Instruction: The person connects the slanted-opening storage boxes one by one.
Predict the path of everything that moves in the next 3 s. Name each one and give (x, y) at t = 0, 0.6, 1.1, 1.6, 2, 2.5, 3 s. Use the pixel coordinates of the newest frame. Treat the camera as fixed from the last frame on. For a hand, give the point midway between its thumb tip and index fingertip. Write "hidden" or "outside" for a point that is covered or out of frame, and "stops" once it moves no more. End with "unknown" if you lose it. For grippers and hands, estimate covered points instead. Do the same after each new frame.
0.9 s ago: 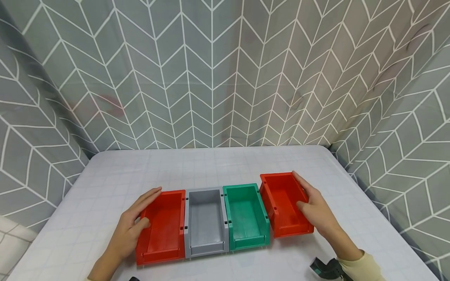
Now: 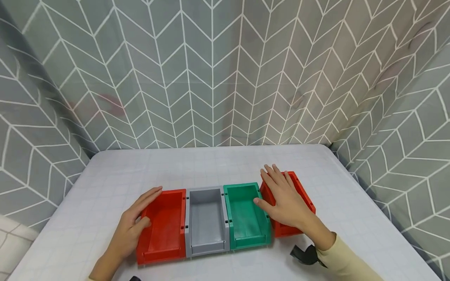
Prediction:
right hand: (257, 186) (257, 187) (255, 191) stops

